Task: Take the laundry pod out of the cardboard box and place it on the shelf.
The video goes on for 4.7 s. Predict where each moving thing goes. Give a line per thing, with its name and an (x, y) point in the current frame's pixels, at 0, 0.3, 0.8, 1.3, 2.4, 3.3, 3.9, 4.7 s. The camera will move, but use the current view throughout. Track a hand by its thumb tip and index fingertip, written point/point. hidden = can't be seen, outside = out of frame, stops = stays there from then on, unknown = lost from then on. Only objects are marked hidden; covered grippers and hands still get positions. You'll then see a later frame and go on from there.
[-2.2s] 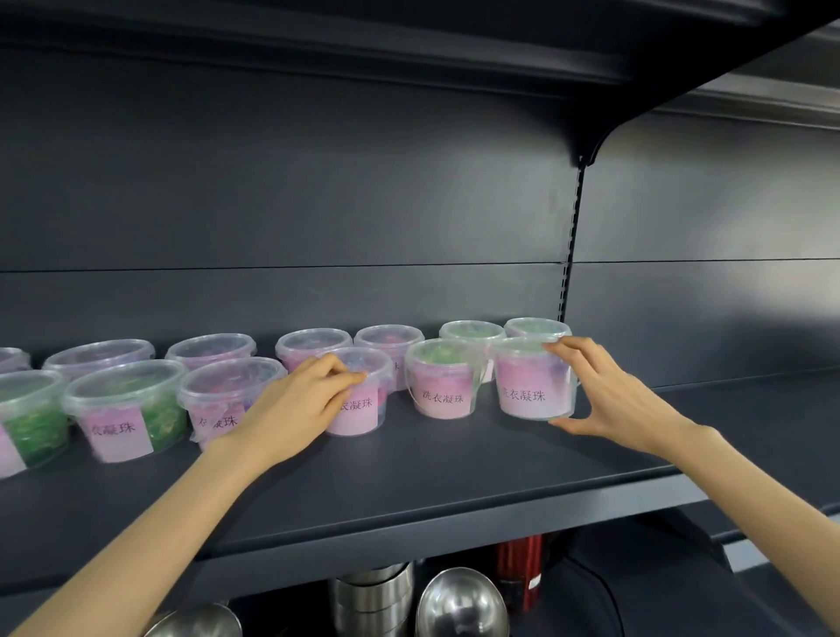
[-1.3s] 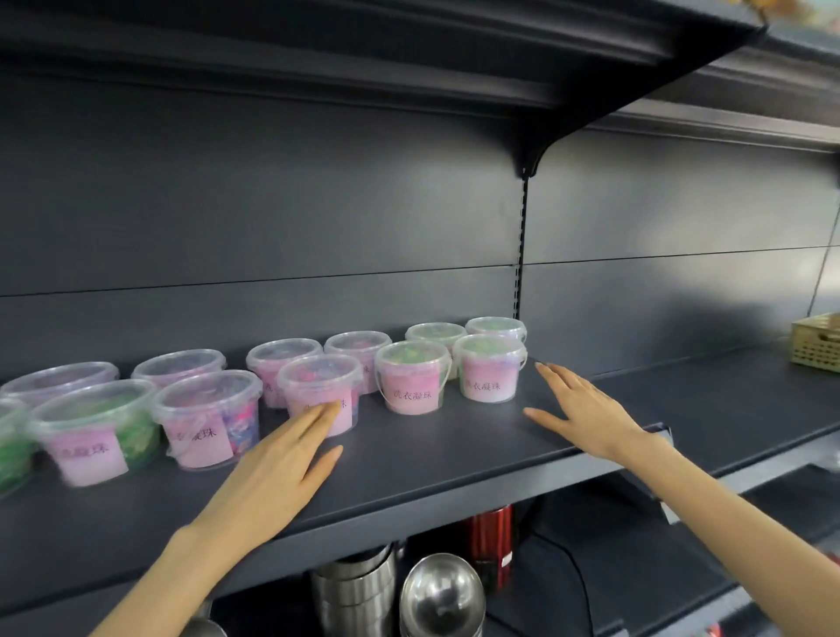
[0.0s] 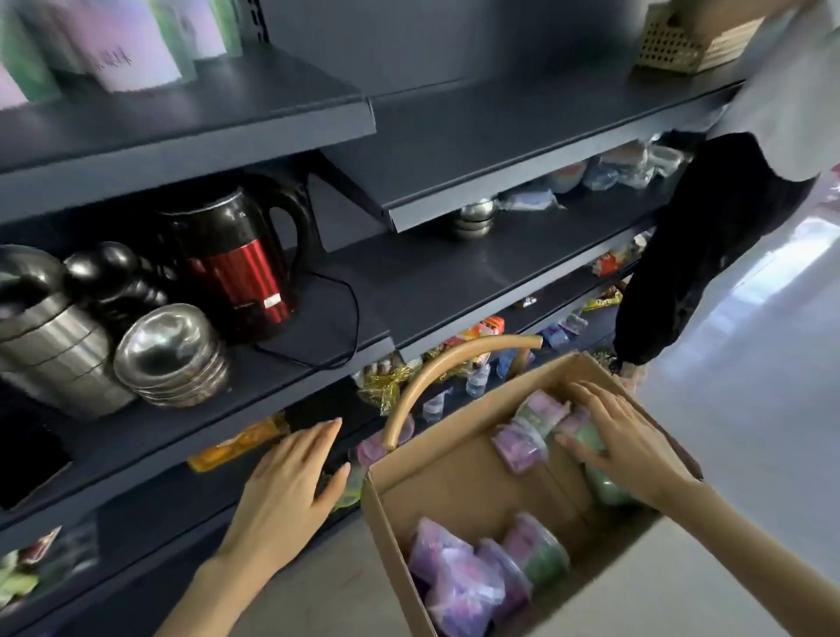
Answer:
green laundry pod tub with pink label: (535, 549) (535, 549) (528, 542) (493, 493) (445, 477) (498, 431) (467, 426) (288, 367)
green laundry pod tub with pale label: (612, 483) (612, 483) (612, 483) (612, 483) (612, 483) (605, 458) (610, 467) (428, 357)
left hand: (349, 454)/(337, 429) (418, 497)/(404, 475) (443, 536)/(435, 516) (464, 513)/(455, 451) (437, 511)/(436, 439) (491, 460)/(486, 401) (457, 462)/(460, 392) (290, 429)/(275, 304)
right hand: (554, 433)/(569, 380) (554, 488)/(570, 443) (535, 538)/(545, 522) (511, 481)/(509, 477) (499, 490)/(499, 467) (580, 467)/(631, 445) (597, 476)/(643, 461) (435, 403)/(463, 321)

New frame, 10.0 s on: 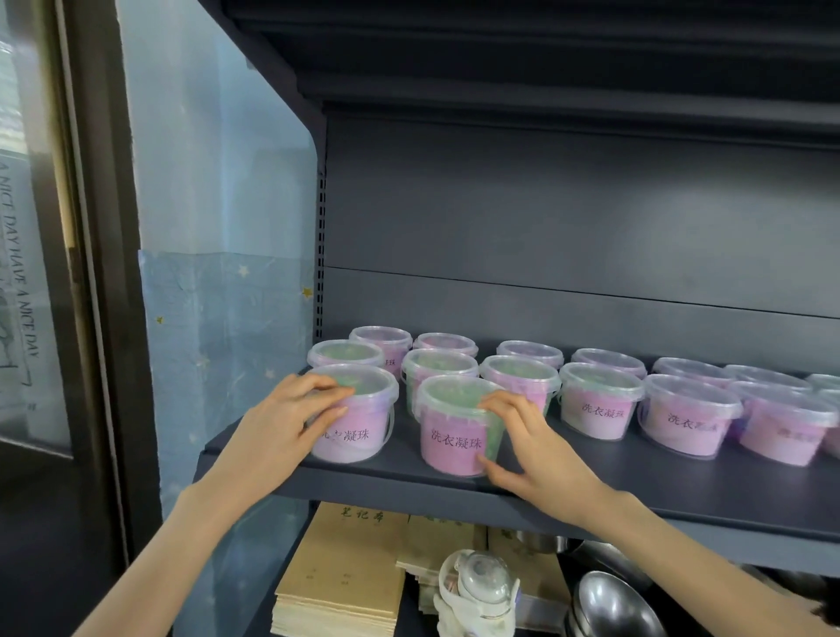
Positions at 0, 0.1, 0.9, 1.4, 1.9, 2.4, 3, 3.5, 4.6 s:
green laundry pod tub with pink label: (461, 426) (460, 424) (475, 435) stops
green laundry pod tub with pale label: (352, 412) (352, 410) (397, 418) stops
left hand: (345, 405)/(354, 391) (347, 402)/(358, 391) (667, 463)/(631, 438) outside outside outside outside outside outside
right hand: (477, 456)/(475, 401) (478, 456)/(477, 394) outside outside outside outside outside outside outside

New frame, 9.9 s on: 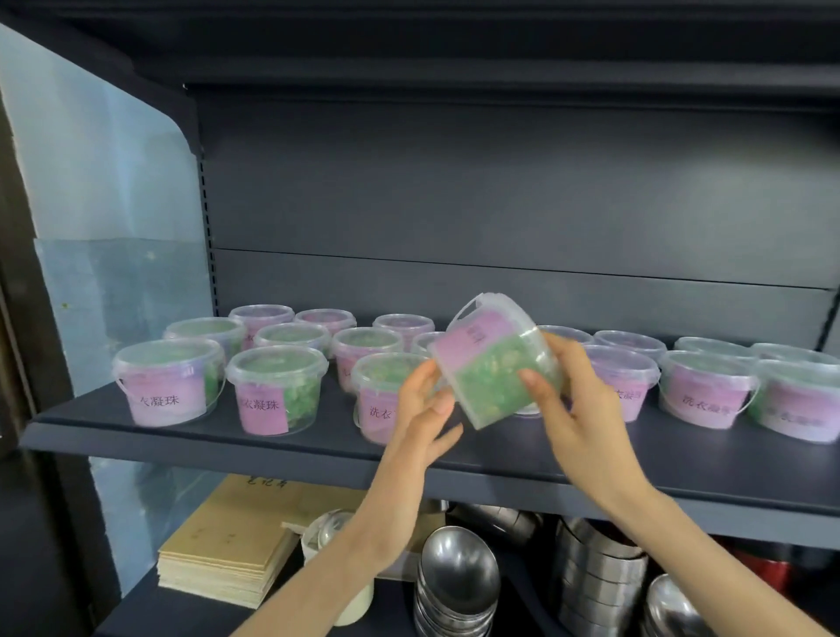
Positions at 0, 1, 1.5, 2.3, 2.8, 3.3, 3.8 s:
green laundry pod tub with pink label: (387, 397) (379, 396) (360, 396) hidden hidden hidden hidden
green laundry pod tub with pink label: (495, 361) (495, 410) (469, 402) (545, 421) hidden hidden hidden
left hand: (455, 403)/(453, 357) (392, 397)/(390, 375) (364, 399)/(372, 370) (731, 618)/(672, 546) outside outside outside
right hand: (518, 365)/(518, 338) (502, 422)/(486, 380) (500, 420)/(491, 377) outside outside outside outside

